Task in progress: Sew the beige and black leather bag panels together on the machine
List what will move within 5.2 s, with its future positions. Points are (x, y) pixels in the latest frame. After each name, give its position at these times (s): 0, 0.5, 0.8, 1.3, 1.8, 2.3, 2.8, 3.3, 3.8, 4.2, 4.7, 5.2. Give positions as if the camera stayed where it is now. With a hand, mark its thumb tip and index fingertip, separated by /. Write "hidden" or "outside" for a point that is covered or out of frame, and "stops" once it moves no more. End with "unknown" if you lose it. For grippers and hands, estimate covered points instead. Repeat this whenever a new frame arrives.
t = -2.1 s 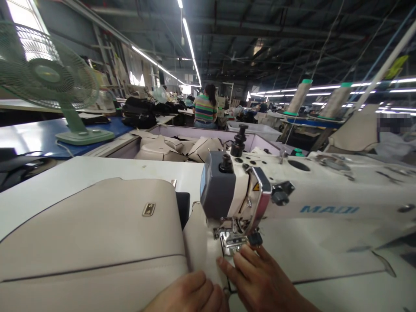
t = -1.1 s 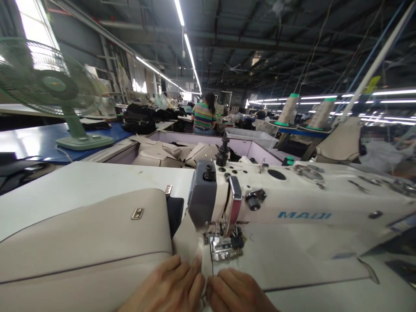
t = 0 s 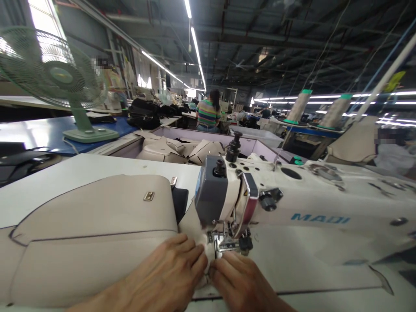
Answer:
beige and black leather bag panel assembly: (117, 230) (122, 233) (125, 226) (124, 219) (128, 213) (128, 207) (131, 206) (130, 205) outside hidden hidden hidden
left hand: (199, 279)/(205, 267) (198, 288)/(208, 277) (203, 277)/(202, 281) (205, 272)/(206, 269) (203, 262)/(205, 259) (202, 252)/(204, 252) (202, 247)/(200, 249) (200, 243)/(197, 245) unknown
right hand: (215, 272)/(216, 286) (213, 269)/(215, 283) (215, 265)/(209, 270) (215, 259)/(210, 257) (219, 253)/(212, 254) (223, 257)/(216, 258) (222, 269)/(214, 261) (213, 267)/(209, 266) outside/(194, 300) unknown

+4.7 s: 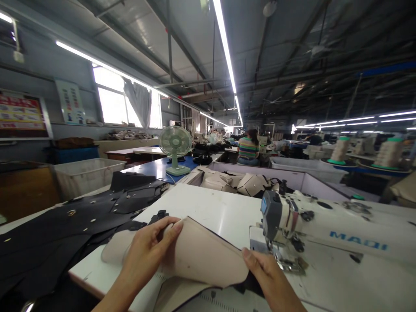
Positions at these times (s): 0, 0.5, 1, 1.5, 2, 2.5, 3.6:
beige and black leather bag panel assembly: (188, 253) (191, 252) (193, 257) (188, 267) (187, 268) (189, 270) (194, 268)
left hand: (182, 225)/(181, 226) (184, 223)/(181, 223) (189, 224)/(187, 229) (193, 223)/(187, 236) (193, 222)/(189, 234) (199, 222)/(194, 231) (207, 224)/(201, 231)
right hand: (243, 249)/(245, 278) (248, 247)/(249, 279) (237, 260)/(240, 274) (236, 272)/(237, 284) (240, 260)/(241, 280) (237, 269)/(236, 276) (235, 274)/(237, 285)

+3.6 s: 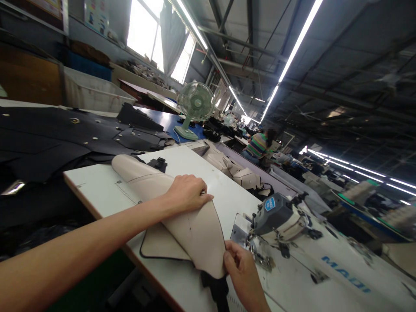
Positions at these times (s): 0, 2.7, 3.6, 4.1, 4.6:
beige and black leather bag panel assembly: (185, 225) (172, 191) (224, 227) (210, 224) (206, 228)
left hand: (212, 195)/(201, 198) (226, 175)/(211, 178) (260, 221)/(244, 212) (228, 216)/(233, 214) (227, 225)/(240, 238)
right hand: (221, 248)/(217, 256) (213, 228)/(206, 227) (231, 268)/(229, 264) (230, 250)/(230, 235) (269, 275)/(259, 257)

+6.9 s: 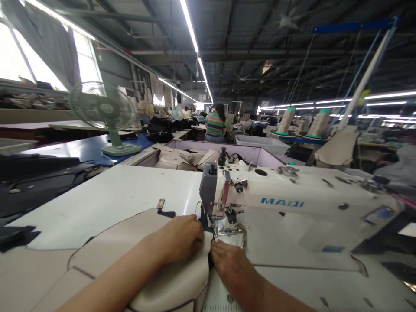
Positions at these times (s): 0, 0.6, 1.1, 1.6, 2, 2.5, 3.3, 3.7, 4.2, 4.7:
beige and black leather bag panel assembly: (127, 247) (141, 240) (144, 234) (130, 245) (140, 235) (129, 236) (140, 227) (114, 269) (111, 272) (113, 266)
left hand: (199, 244)/(196, 249) (201, 239)/(203, 234) unknown
right hand: (213, 258)/(207, 263) (217, 263)/(208, 254) (209, 269)/(210, 275) (211, 282)/(206, 266) (217, 261)/(205, 255) (202, 307)/(208, 286) (176, 294)/(187, 281) (169, 301)/(182, 259) (173, 306)/(179, 260) (184, 293)/(187, 260)

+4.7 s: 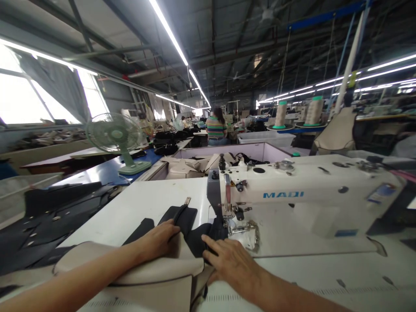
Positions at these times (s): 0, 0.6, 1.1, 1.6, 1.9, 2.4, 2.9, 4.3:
beige and black leather bag panel assembly: (146, 269) (162, 236) (166, 235) (166, 237) (164, 236) (164, 238) (163, 244) (155, 249)
left hand: (173, 249)/(176, 241) (215, 228)/(217, 224) (216, 234)/(218, 243) (219, 234)/(218, 240) (220, 233)/(217, 238) (221, 232)/(217, 236) (222, 231)/(219, 235) (226, 233)/(222, 234)
right hand: (208, 287)/(207, 258) (210, 276)/(219, 270) unknown

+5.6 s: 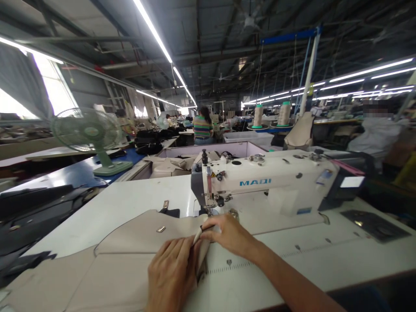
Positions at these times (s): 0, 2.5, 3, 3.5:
beige and black leather bag panel assembly: (133, 256) hidden (171, 220) (173, 213)
right hand: (204, 232)/(202, 237) (217, 228)/(217, 221) (215, 228)/(208, 228) (214, 231)/(209, 229)

